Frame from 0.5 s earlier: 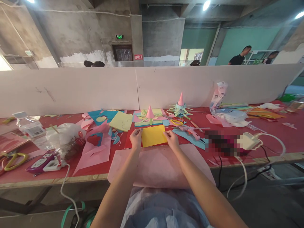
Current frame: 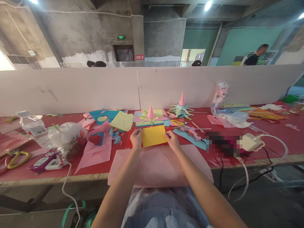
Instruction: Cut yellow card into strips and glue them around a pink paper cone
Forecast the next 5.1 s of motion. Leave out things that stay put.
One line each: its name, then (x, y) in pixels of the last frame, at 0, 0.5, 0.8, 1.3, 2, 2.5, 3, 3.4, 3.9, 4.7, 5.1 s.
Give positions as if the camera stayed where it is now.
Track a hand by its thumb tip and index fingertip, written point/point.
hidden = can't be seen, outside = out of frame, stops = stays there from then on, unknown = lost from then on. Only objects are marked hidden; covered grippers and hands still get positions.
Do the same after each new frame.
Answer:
yellow card sheet: (154, 136) (153, 135) (153, 134) (153, 134) (160, 131) (168, 136) (165, 136) (162, 133) (162, 133) (164, 131) (164, 134)
left hand: (142, 130)/(142, 130) (140, 130)/(141, 130) (140, 130)/(141, 130) (140, 130)/(141, 131) (148, 131)/(148, 132) (159, 138)/(157, 141) (158, 136)/(156, 139) (156, 136)/(155, 137) (155, 135)/(155, 136) (154, 132)/(154, 134) (155, 133)/(155, 135)
right hand: (164, 133)/(165, 135) (164, 133)/(165, 139) (164, 133)/(166, 139) (165, 132)/(168, 138) (171, 129)/(172, 127) (172, 130)/(172, 130) (169, 131)/(168, 131) (166, 133)/(165, 133) (164, 136)/(162, 134) (164, 138)/(162, 137) (165, 134)/(163, 133)

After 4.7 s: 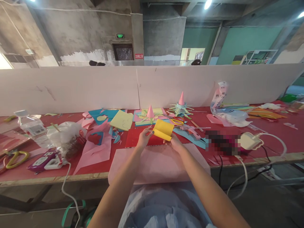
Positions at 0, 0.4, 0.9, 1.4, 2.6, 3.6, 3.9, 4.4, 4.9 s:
yellow card sheet: (163, 130) (163, 133) (158, 129) (161, 132) (161, 130) (161, 133) (161, 134) (162, 135) (159, 136)
left hand: (154, 132)/(154, 133) (155, 132)/(155, 135) (150, 131)/(151, 132) (154, 134)/(152, 127) (154, 133)/(156, 133) (153, 135)/(154, 133) (154, 134)/(155, 131) (154, 133)/(154, 132) (148, 128)/(155, 131)
right hand: (164, 137)/(162, 136) (165, 133)/(163, 132) (163, 133)/(162, 128) (164, 133)/(165, 130) (165, 132)/(165, 129) (165, 132)/(166, 132) (165, 133)/(165, 131) (166, 134)/(164, 131) (166, 135)/(162, 132)

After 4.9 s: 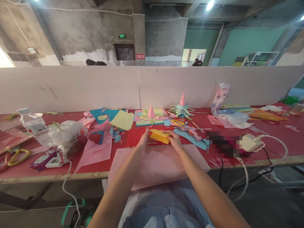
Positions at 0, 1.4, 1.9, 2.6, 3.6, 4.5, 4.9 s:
yellow card sheet: (160, 136) (164, 146) (163, 144) (163, 145) stops
left hand: (149, 128)/(155, 131) (161, 138)/(160, 139) (156, 134)/(156, 134) (157, 135)/(158, 133) (157, 136)/(156, 136) stops

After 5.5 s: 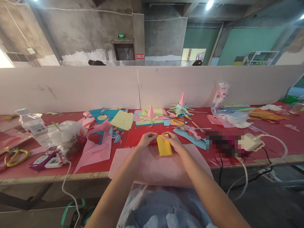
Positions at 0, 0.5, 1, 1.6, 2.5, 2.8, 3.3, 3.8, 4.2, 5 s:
right hand: (164, 136)/(163, 135) (164, 135)/(163, 134) (162, 136)/(161, 135) (162, 136)/(162, 135) (163, 136)/(161, 136) (163, 135)/(162, 136) (162, 137)/(162, 136) (164, 134)/(165, 138) (163, 134)/(165, 138) (165, 133)/(168, 138)

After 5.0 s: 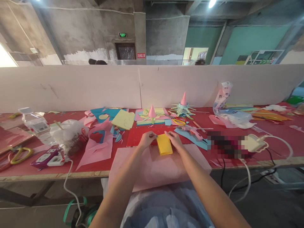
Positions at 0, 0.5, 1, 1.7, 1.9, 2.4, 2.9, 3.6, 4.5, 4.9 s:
yellow card sheet: (164, 144) (165, 145) (164, 144) (163, 140) (162, 141) (161, 139) (161, 136) (165, 143) (164, 147) (163, 145)
left hand: (158, 136)/(156, 137) (158, 135)/(156, 137) (158, 135)/(156, 137) (155, 133)/(154, 134) (154, 133)/(153, 134) (152, 133)/(152, 134) (152, 131)/(151, 132) (158, 135)/(156, 137) (159, 137)/(156, 138) (161, 137)/(158, 140)

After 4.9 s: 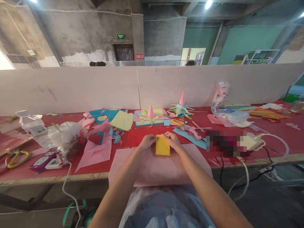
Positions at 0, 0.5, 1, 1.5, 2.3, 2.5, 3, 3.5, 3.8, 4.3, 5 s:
yellow card sheet: (162, 146) (162, 143) (160, 139) (160, 136) (159, 131) (159, 131) (160, 131) (160, 138) (164, 138) (163, 140) (165, 149)
left hand: (160, 138)/(157, 141) (159, 136)/(155, 139) (157, 134)/(153, 139) (157, 135)/(154, 140) (159, 135)/(157, 140) (159, 136)/(157, 141) (160, 137)/(158, 142) (154, 132)/(153, 136) (158, 135)/(156, 139) (155, 134)/(154, 136) (159, 138)/(157, 140)

